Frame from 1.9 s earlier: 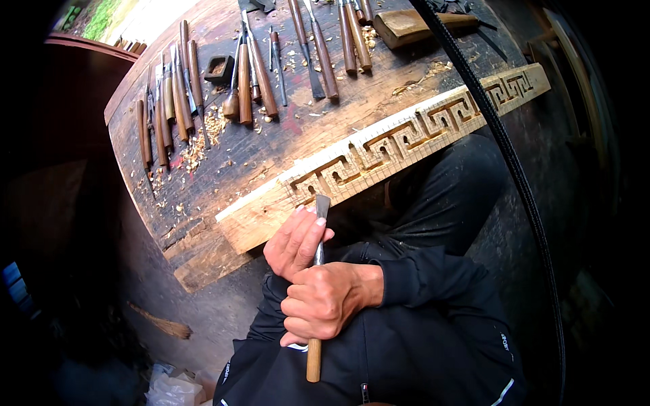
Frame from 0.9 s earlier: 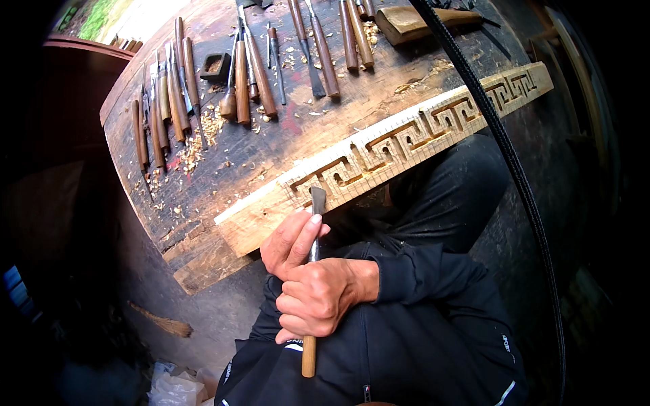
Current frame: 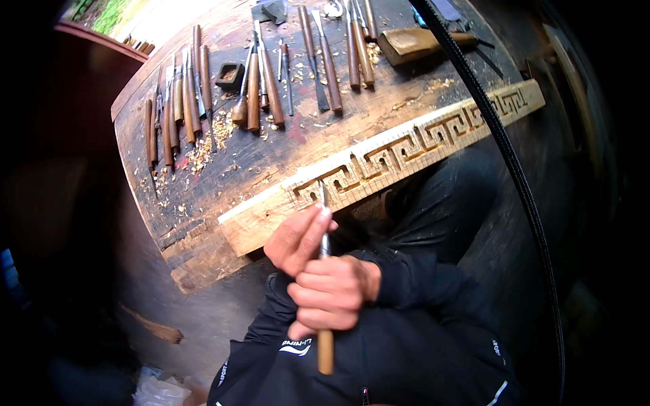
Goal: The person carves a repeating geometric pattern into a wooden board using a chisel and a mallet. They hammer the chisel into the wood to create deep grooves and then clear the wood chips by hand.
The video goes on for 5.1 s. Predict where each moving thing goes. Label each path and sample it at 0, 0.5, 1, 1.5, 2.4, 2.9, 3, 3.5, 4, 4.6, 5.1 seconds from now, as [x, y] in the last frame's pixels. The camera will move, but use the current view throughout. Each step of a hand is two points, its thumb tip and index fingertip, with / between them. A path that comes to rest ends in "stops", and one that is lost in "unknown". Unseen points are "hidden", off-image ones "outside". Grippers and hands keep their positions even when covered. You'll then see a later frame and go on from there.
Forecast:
flat chisel with wooden handle: [325, 272] [390, 274] [389, 273] [389, 269] [386, 262] [382, 258] [378, 254] [404, 277] [418, 194] [333, 146] [318, 150]
left hand: [327, 223]/[325, 209] [359, 244]/[376, 220] [362, 236]/[370, 215] [356, 238]/[368, 216] [355, 236]/[366, 211] [353, 229]/[362, 206] [352, 224]/[358, 202] [363, 247]/[368, 224] [358, 228]/[353, 205] [286, 223]/[292, 166] [283, 227]/[294, 172]
right hand: [289, 328]/[321, 301] [383, 287]/[387, 261] [383, 274]/[382, 250] [383, 272]/[379, 252] [385, 262]/[379, 243] [377, 260]/[372, 243] [372, 256]/[368, 236] [391, 309]/[401, 262] [522, 171]/[435, 193] [276, 101]/[326, 168] [256, 108]/[306, 173]

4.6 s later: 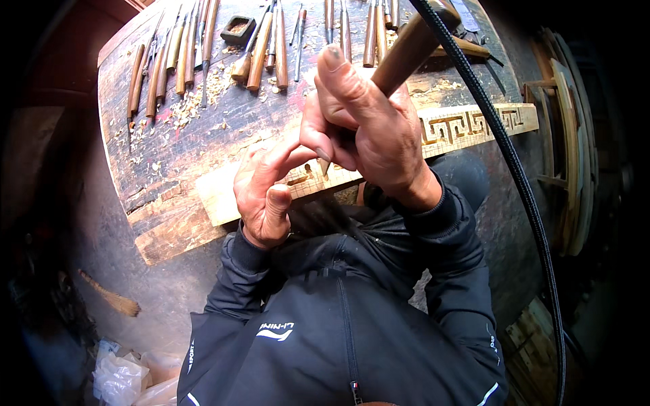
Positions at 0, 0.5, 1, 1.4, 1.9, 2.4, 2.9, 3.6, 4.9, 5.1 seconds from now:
flat chisel with wooden handle: [357, 114] [340, 114] [333, 107] [304, 151] [436, 191] [414, 200] [400, 114] [352, 116] [328, 147] [337, 143]
left hand: [285, 190]/[294, 131] [281, 194]/[294, 138] [276, 195]/[285, 137] [267, 201]/[275, 156] [251, 189]/[265, 151] [349, 204]/[341, 176] [311, 159]/[301, 119] [268, 174]/[292, 121] [271, 166]/[291, 122] [272, 164]/[292, 120]
right hand: [326, 45]/[350, 134] [298, 47]/[328, 135] [282, 54]/[298, 133] [261, 156]/[257, 146] [428, 156]/[406, 204] [482, 205]/[417, 217] [484, 50]/[389, 133] [319, 65]/[352, 145] [250, 110]/[296, 176] [269, 96]/[302, 174]

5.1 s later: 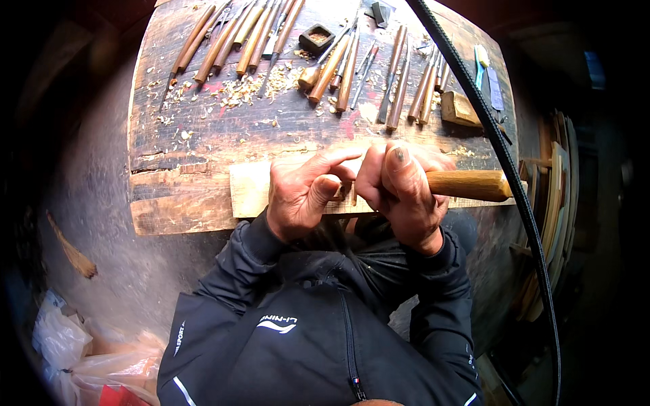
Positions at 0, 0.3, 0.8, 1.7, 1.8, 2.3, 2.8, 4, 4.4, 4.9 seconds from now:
flat chisel with wooden handle: [404, 183] [391, 181] [401, 190] [425, 175] [450, 187] [430, 191] [422, 189] [433, 210] [424, 193] [424, 191]
left hand: [339, 180]/[353, 145] [337, 181]/[352, 146] [340, 182]/[354, 147] [316, 181]/[321, 140] [350, 216]/[341, 169] [378, 230]/[375, 185] [376, 222]/[369, 182] [383, 231]/[388, 185] [378, 224]/[376, 182] [378, 222]/[374, 177]
right hand: [391, 133]/[371, 199] [362, 140]/[363, 199] [373, 157]/[376, 204] [446, 155]/[427, 192] [498, 169]/[459, 205] [471, 167]/[437, 203] [441, 158]/[426, 200] [512, 221]/[450, 233] [491, 182]/[440, 206] [472, 168]/[436, 203]

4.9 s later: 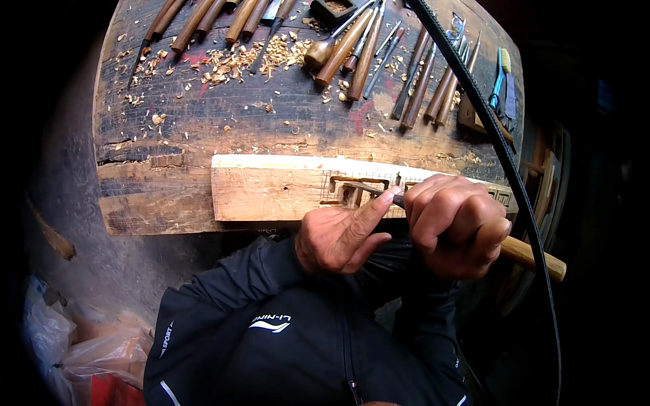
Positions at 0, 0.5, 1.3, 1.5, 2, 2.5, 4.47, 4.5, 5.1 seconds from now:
flat chisel with wooden handle: [445, 221] [426, 228] [441, 215] [439, 216] [417, 232] [453, 218] [441, 223] [440, 222] [409, 252]
left hand: [380, 233]/[387, 190] [377, 235]/[375, 192] [381, 231]/[386, 190] [377, 230]/[382, 189] [370, 237]/[372, 195] [388, 238]/[395, 192] [381, 229]/[387, 192] [380, 229]/[385, 192] [379, 233]/[384, 202]
right hand: [516, 233]/[457, 242] [468, 230]/[425, 244] [521, 220]/[457, 236] [504, 219]/[452, 236] [455, 225]/[415, 243] [527, 222]/[464, 237] [512, 232]/[452, 243] [511, 229]/[451, 241] [445, 280]/[402, 259]

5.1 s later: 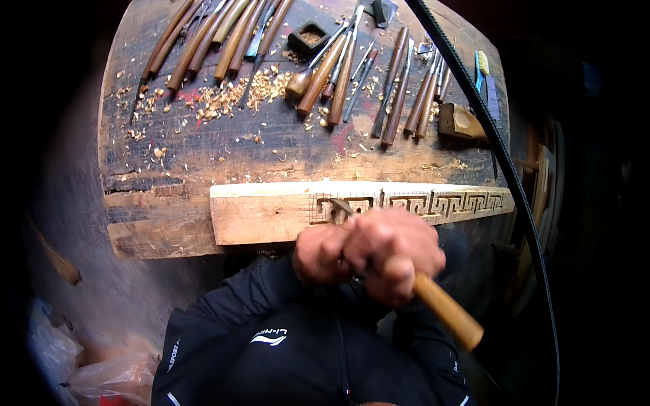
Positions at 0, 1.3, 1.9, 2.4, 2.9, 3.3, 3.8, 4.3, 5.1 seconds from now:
flat chisel with wooden handle: [392, 260] [450, 217] [446, 209] [430, 208] [404, 197] [406, 212] [424, 247] [457, 225] [438, 222]
left hand: [368, 246]/[368, 217] [355, 234]/[347, 167] [344, 226]/[340, 161] [343, 220]/[340, 167] [338, 215]/[339, 168] [340, 209]/[338, 166] [332, 209]/[331, 166] [378, 289]/[373, 249] [381, 275]/[372, 248]
right hand: [414, 279]/[382, 266] [486, 196]/[446, 230] [449, 165]/[429, 223] [417, 160]/[415, 222] [385, 144]/[368, 215] [376, 179]/[374, 229] [428, 249]/[411, 251] [500, 230]/[455, 243] [470, 215]/[438, 238]

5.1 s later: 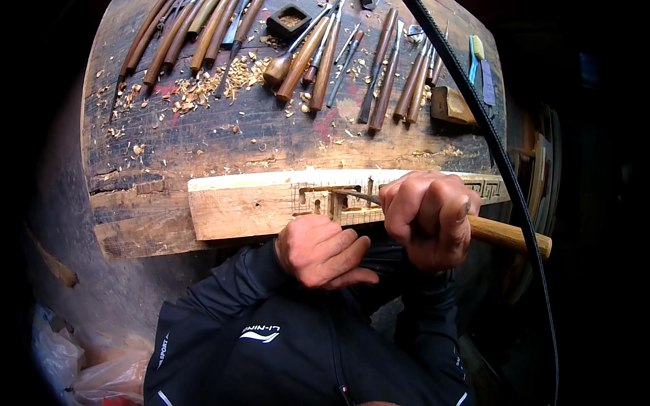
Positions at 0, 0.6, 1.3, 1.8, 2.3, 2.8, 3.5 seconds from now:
flat chisel with wooden handle: [432, 215] [420, 248] [400, 265] [378, 275] [378, 267] [376, 263] [378, 245]
left hand: [372, 269]/[362, 241] [363, 247]/[368, 234] [353, 235]/[381, 211] [344, 237]/[356, 218] [347, 233]/[351, 211] [347, 228]/[350, 205] [332, 221]/[340, 194]
right hand: [468, 208]/[432, 232] [436, 230]/[390, 240] [421, 326]/[412, 300] [406, 379]/[401, 325] [430, 366]/[393, 326] [426, 358]/[390, 320] [432, 307]/[387, 287]

